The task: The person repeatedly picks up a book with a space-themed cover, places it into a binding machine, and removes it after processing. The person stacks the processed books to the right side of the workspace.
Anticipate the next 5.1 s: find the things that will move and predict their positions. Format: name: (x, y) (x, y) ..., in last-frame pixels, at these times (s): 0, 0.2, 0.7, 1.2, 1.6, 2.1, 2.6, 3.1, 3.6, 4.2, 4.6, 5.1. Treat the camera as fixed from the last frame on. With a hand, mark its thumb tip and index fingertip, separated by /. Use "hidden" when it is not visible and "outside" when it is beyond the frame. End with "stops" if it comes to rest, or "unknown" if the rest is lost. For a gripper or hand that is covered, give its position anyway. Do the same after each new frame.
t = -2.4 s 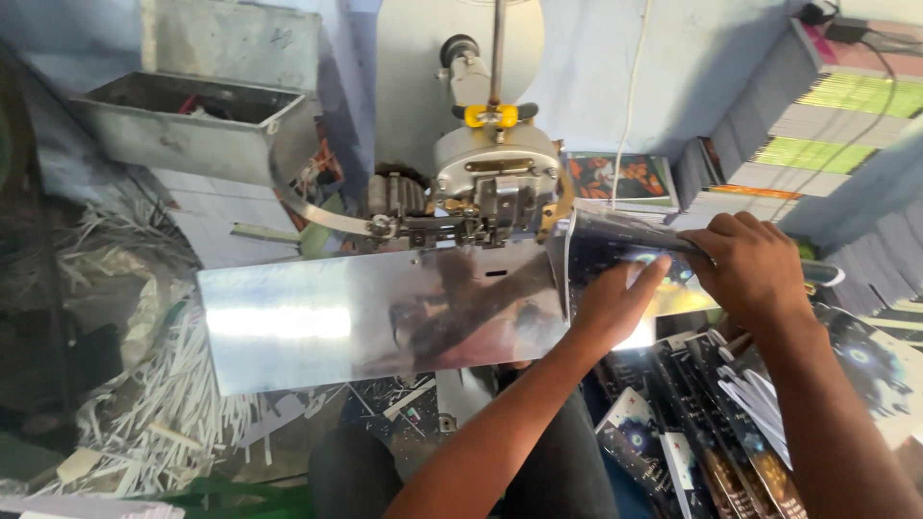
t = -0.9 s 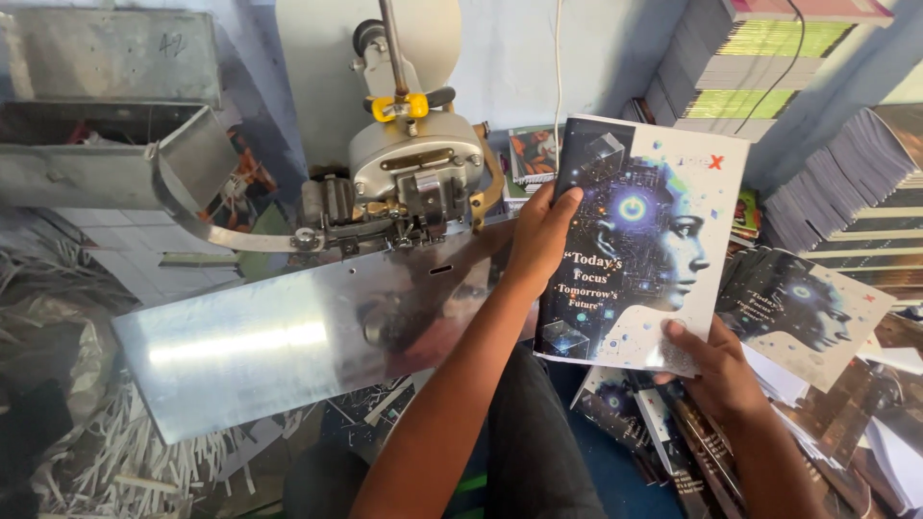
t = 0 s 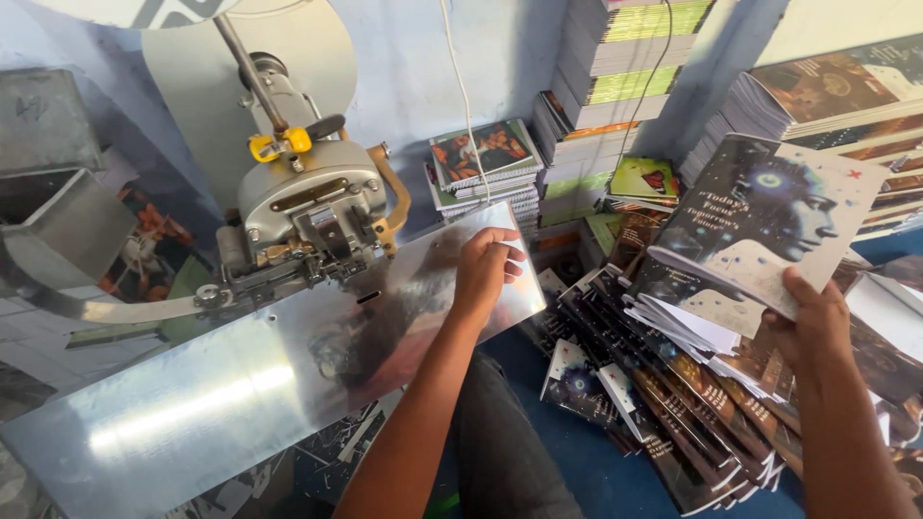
space-themed book with a face on the cover: (764, 219) (766, 221) (699, 271) (699, 271) (699, 271) (699, 271) hidden hidden hidden hidden hidden hidden
left hand: (501, 250)/(518, 238) (499, 257)/(517, 244) (488, 269)/(503, 257) (470, 271)/(485, 264) (417, 284)/(437, 271) (289, 343)/(304, 323) (101, 489)/(115, 461) outside outside outside outside outside
right hand: (794, 273)/(791, 271) (791, 262)/(782, 268) (769, 301)/(755, 313) (730, 230)/(727, 247) (591, 213)/(586, 202) (402, 304)/(394, 276) (249, 384)/(239, 351) (156, 407)/(137, 362) (155, 411)/(126, 368) (158, 410)/(129, 367) (164, 406)/(136, 362) (173, 401)/(146, 355)

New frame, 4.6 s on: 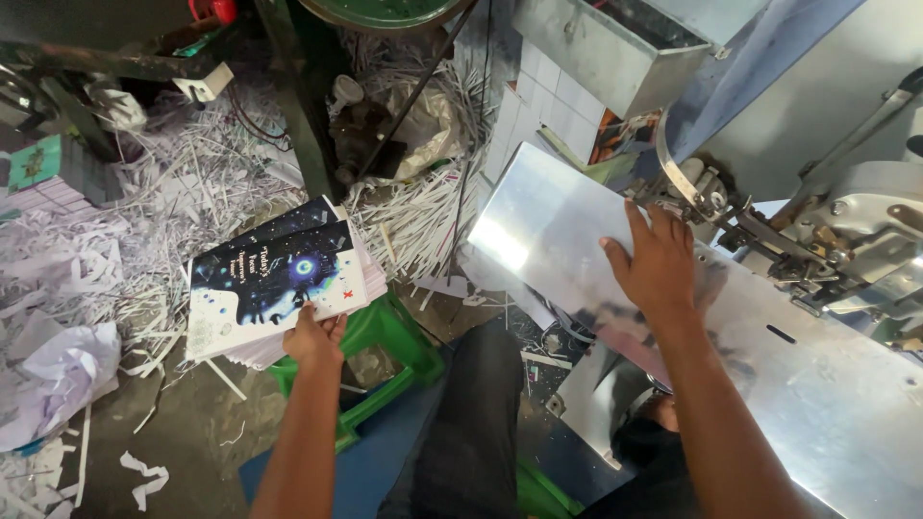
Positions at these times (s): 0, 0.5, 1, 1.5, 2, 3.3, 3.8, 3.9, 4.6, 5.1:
space-themed book with a face on the cover: (277, 288) (270, 258) (378, 162) (506, 183) (578, 202) (547, 201) (483, 162) (483, 165) (527, 154) (564, 214)
left hand: (309, 303)/(312, 309) (280, 260)/(281, 262) (330, 194)/(330, 189) (451, 159)/(460, 142) (528, 141)/(533, 129) (455, 234)/(457, 197) (409, 222)/(406, 192) (399, 218)/(399, 183) (422, 113)/(429, 129) (493, 141)/(497, 134)
right hand: (604, 241)/(629, 202) (608, 244)/(635, 205) (612, 246)/(640, 206) (608, 273)/(632, 219) (619, 266)/(612, 247) (615, 254)/(606, 245) (570, 283)/(578, 230) (571, 281)/(573, 241) (580, 262)/(574, 243) (645, 241)/(634, 237)

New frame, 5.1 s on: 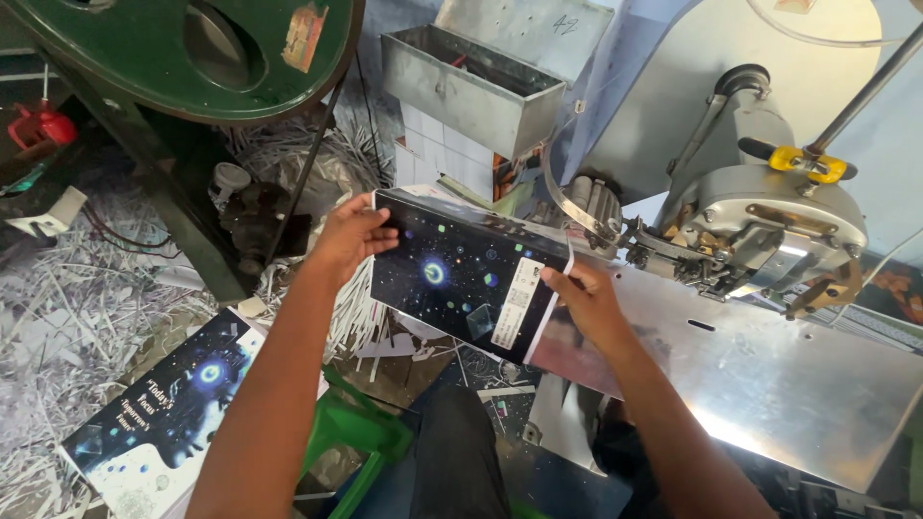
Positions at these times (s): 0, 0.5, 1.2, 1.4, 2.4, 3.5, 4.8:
space-themed book with a face on the cover: (464, 274) (482, 290) (505, 300) (527, 308) (591, 326) (620, 338) (657, 352)
left hand: (384, 212)/(387, 204) (421, 219)/(414, 221) (442, 229)/(424, 233) (461, 233)/(445, 238) (525, 252)/(520, 225) (558, 260)/(554, 233) (594, 278)/(590, 247)
right hand: (547, 274)/(538, 270) (574, 266)/(567, 272) (596, 277)/(597, 294) (621, 283)/(623, 305) (695, 303)/(692, 317) (732, 326)/(746, 298) (773, 344)/(790, 322)

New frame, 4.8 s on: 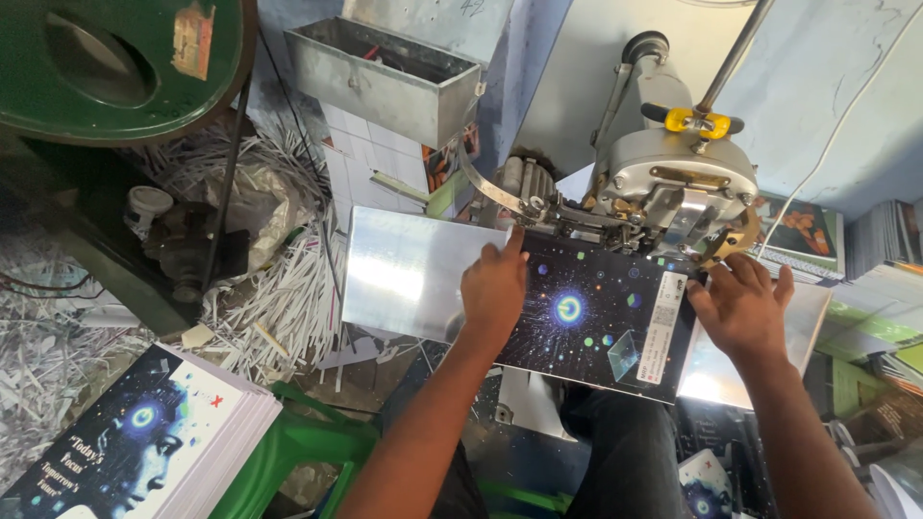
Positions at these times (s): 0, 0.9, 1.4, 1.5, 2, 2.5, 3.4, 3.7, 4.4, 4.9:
space-themed book with a face on the cover: (594, 316) (627, 320) (692, 330) (697, 331) (717, 333) (732, 335) (850, 338) outside outside outside
left hand: (526, 254)/(518, 225) (549, 277)/(547, 248) (603, 288)/(604, 258) (607, 288)/(607, 258) (617, 291)/(621, 263) (622, 294)/(628, 263) (716, 351)/(724, 337) (874, 362)/(842, 334) outside (916, 311)/(921, 320)
right hand: (696, 291)/(709, 268) (726, 299)/(737, 267) (677, 287)/(681, 257) (669, 286)/(681, 258) (681, 288)/(690, 258) (691, 289)/(701, 259) (812, 319)/(817, 278) (895, 334)/(917, 321) outside outside

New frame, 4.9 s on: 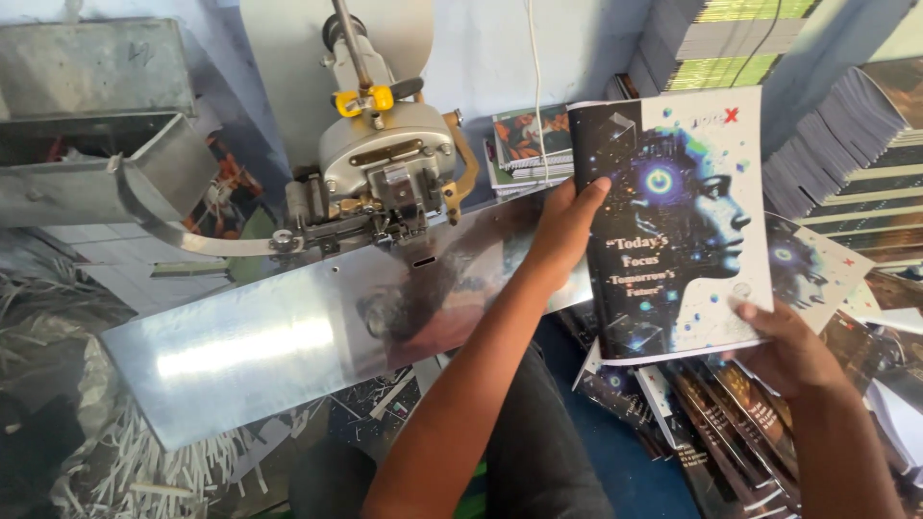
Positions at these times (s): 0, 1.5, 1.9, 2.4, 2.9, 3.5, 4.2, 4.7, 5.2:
space-themed book with a face on the cover: (669, 226) (800, 282) (780, 283) (780, 283) (780, 283) hidden hidden hidden hidden
left hand: (602, 183)/(616, 185) (584, 234)/(582, 246) (570, 250)/(585, 243) (522, 263)/(537, 254) (383, 296)/(399, 276) (222, 376)/(235, 356) outside outside outside
right hand: (742, 305)/(713, 305) (775, 346)/(769, 346) (784, 348)/(821, 351) (755, 279)/(777, 249) (523, 280)/(511, 252) (355, 333)/(317, 312) (227, 340)/(186, 309) stops

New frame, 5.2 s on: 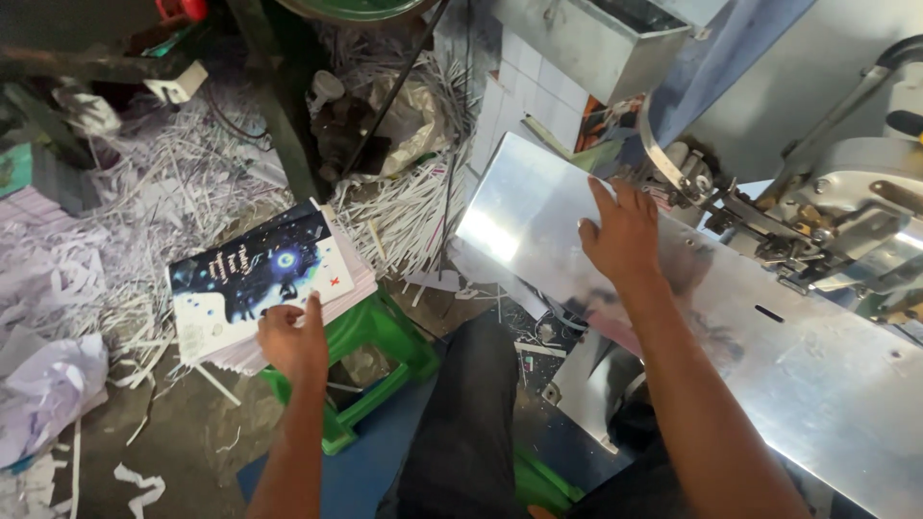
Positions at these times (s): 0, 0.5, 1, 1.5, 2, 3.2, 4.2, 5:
space-themed book with a face on the cover: (260, 284) (266, 298) (249, 296) (308, 242) (403, 221) (520, 203) (501, 191) (476, 162)
left hand: (317, 299)/(302, 316) (299, 298)/(306, 309) (278, 307)/(257, 300) (307, 264)/(280, 240) (362, 243)/(356, 206) (472, 168)/(478, 148) (421, 228)/(423, 200) (374, 159)/(385, 146)
right hand: (584, 221)/(592, 181) (586, 224)/(593, 182) (589, 224)/(595, 182) (591, 225)/(598, 183) (549, 241)/(570, 186) (577, 249)/(570, 240) (578, 246)/(590, 216) (543, 260)/(534, 246)

